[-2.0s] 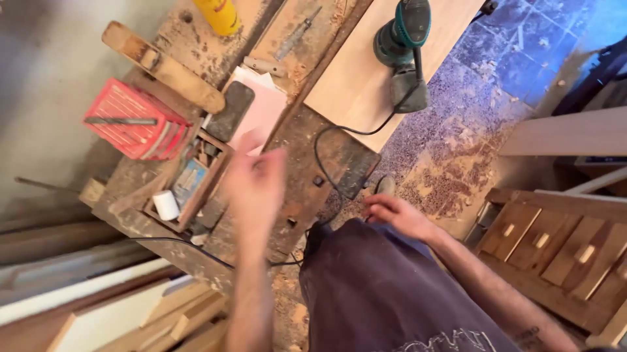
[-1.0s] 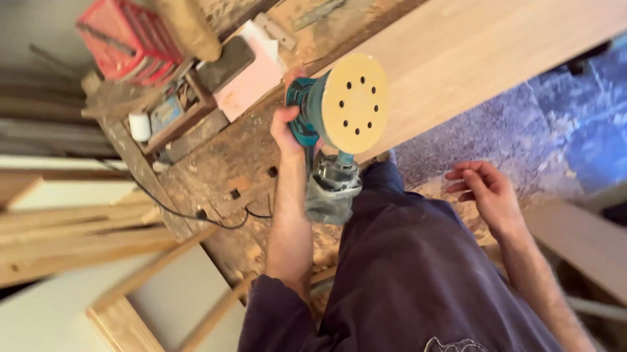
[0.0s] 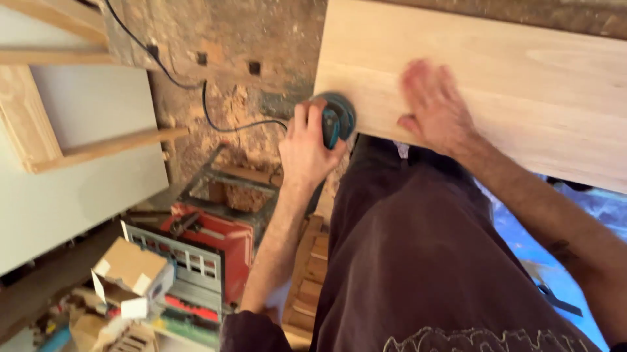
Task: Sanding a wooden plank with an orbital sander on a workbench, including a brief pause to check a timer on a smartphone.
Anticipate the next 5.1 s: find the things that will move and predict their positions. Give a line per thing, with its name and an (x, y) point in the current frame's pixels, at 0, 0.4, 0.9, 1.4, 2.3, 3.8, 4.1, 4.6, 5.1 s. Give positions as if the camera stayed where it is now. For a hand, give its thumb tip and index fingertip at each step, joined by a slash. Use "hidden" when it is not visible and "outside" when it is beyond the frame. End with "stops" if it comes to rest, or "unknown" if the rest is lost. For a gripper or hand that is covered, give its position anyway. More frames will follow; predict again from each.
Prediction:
teal orbital sander: (328, 124) (352, 77) (357, 24) (297, 100) (306, 24) (322, 98) (375, 114) (303, 92) (318, 71)
left hand: (342, 139)/(323, 104) (354, 88)/(332, 53) (357, 34)/(342, 5) (313, 118)/(298, 84) (319, 40)/(312, 12) (346, 113)/(327, 81) (411, 129)/(403, 87) (313, 96)/(292, 66) unknown
right hand: (400, 124)/(404, 77) (499, 173)/(523, 108) (505, 161)/(498, 107) (447, 145)/(459, 87) (425, 140)/(452, 80) (423, 137)/(453, 79) (428, 142)/(457, 83) (439, 136)/(460, 82) (448, 140)/(459, 82)

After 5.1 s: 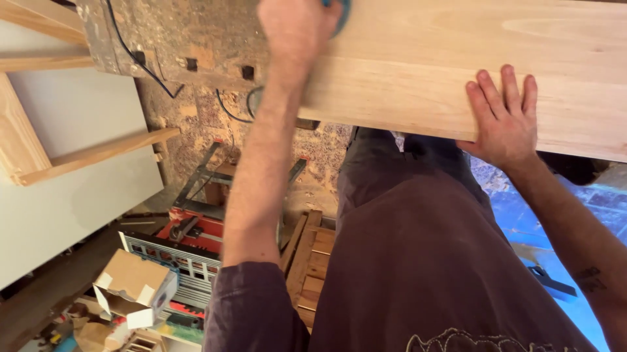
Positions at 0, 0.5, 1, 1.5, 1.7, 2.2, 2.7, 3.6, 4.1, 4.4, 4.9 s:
teal orbital sander: (326, 83) (345, 62) (352, 51) (445, 43) (423, 14) (319, 1) outside (441, 9) (325, 21) (405, 28) (577, 17)
right hand: (458, 142)/(470, 83) (455, 136)/(471, 77) (460, 135)/(477, 75) (452, 135)/(489, 76) (455, 128)/(487, 77) (465, 135)/(493, 75) (475, 138)/(510, 77) (555, 151)/(622, 103) (547, 151)/(613, 101) (548, 150)/(615, 102) (558, 154)/(624, 109)

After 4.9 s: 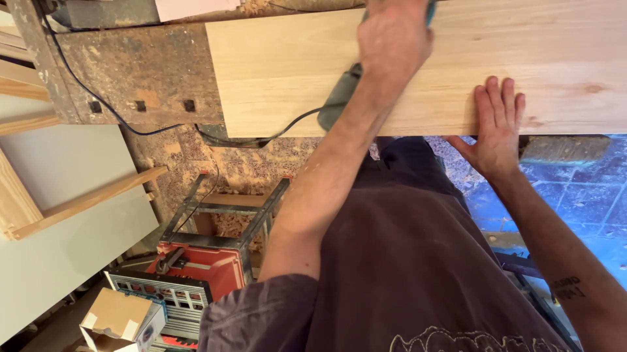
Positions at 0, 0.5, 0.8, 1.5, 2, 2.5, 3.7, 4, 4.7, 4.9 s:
teal orbital sander: (404, 20) (436, 16) (363, 22) (452, 40) (361, 70) (425, 44) (222, 105) (265, 106) (328, 130) (267, 126)
left hand: (418, 30)/(421, 3) (452, 28)/(461, 6) (377, 18)/outside (471, 59)/(487, 5) (375, 76)/(355, 32) (438, 58)/(435, 19) (220, 100)/(195, 85) (274, 110)/(246, 82) (350, 130)/(349, 103) (290, 132)/(267, 102)
right hand: (442, 136)/(479, 88) (446, 137)/(484, 89) (448, 136)/(487, 89) (451, 136)/(495, 88) (451, 136)/(493, 89) (451, 138)/(495, 89) (440, 139)/(475, 91) (433, 139)/(467, 92) (418, 144)/(454, 99) (416, 141)/(453, 96)

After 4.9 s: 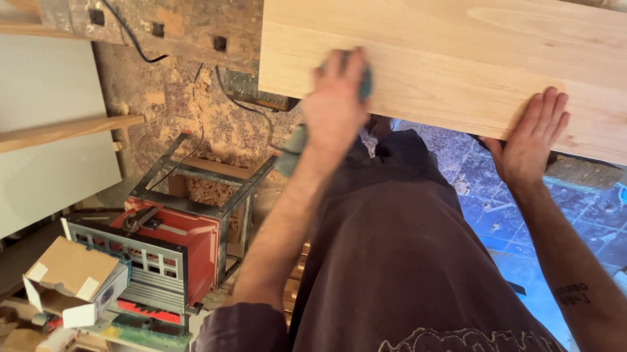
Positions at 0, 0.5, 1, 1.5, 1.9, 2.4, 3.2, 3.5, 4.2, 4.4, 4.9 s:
teal orbital sander: (347, 81) (297, 77) (466, 109) (436, 102) (310, 69) outside (275, 39) (278, 47) (281, 15) (293, 34) (358, 17)
long pale wooden plank: (456, 55) (456, 55) (456, 55) (456, 55) (456, 55) (456, 55) (466, 67) (463, 57) (489, 63) stops
left hand: (368, 94)/(360, 51) (306, 85)/(289, 46) (485, 134)/(504, 85) (455, 108)/(468, 73) (322, 74)/(300, 38) outside (285, 54)/(269, 3) (286, 61)/(272, 9) (308, 25)/outside (313, 37)/outside (375, 30)/outside
right hand: (477, 135)/(539, 95) (485, 129)/(541, 93) (516, 146)/(560, 96) (516, 150)/(557, 105) (503, 138)/(546, 94) (503, 131)/(545, 86) (516, 117)/(502, 126) (476, 115)/(469, 121) (325, 205)/(321, 196) (322, 200)/(318, 196) (278, 245)/(283, 242)

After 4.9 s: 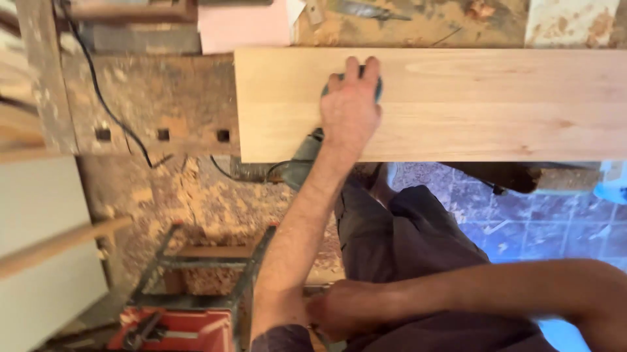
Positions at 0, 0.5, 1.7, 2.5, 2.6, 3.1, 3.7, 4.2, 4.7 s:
teal orbital sander: (351, 93) (439, 60) (479, 73) (501, 105) (479, 107) (359, 97) (358, 128) (479, 109) (549, 125)
black smartphone in a clear case: hidden (580, 256) outside outside outside outside (622, 153) outside outside
left hand: (366, 100)/(367, 62) (452, 62)/(454, 18) (481, 67)/(486, 37) (508, 119)/(515, 78) (486, 118)/(490, 76) (361, 99)/(356, 65) (363, 130)/(353, 99) (484, 117)/(492, 81) (555, 141)/(573, 103)
right hand: (319, 318)/(323, 314) (568, 285)/(539, 251) outside outside outside outside/(602, 134) outside/(582, 130) outside outside

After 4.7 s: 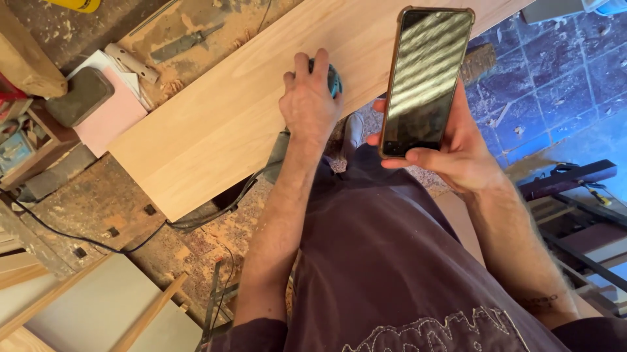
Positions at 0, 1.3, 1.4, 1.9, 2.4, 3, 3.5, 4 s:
teal orbital sander: (321, 85) (176, 174) (190, 162) (258, 103) (271, 106) (178, 163) (222, 101) (293, 28)
black smartphone in a clear case: (425, 84) (328, 104) (329, 101) (387, 96) (384, 103) (311, 152) (343, 154) (426, 100)
left hand: (342, 92)/(322, 56) (180, 170)/(149, 157) (197, 160)/(165, 145) (267, 109)/(243, 80) (279, 113)/(257, 83) (187, 165)/(155, 143) (240, 101)/(214, 73) (314, 27)/(301, 16)
right hand: (407, 157)/(431, 66) (333, 178)/(334, 89) (335, 176)/(335, 87) (386, 116)/(384, 78) (393, 113)/(371, 88) (314, 142)/(308, 138) (356, 151)/(337, 137) (457, 88)/(409, 87)

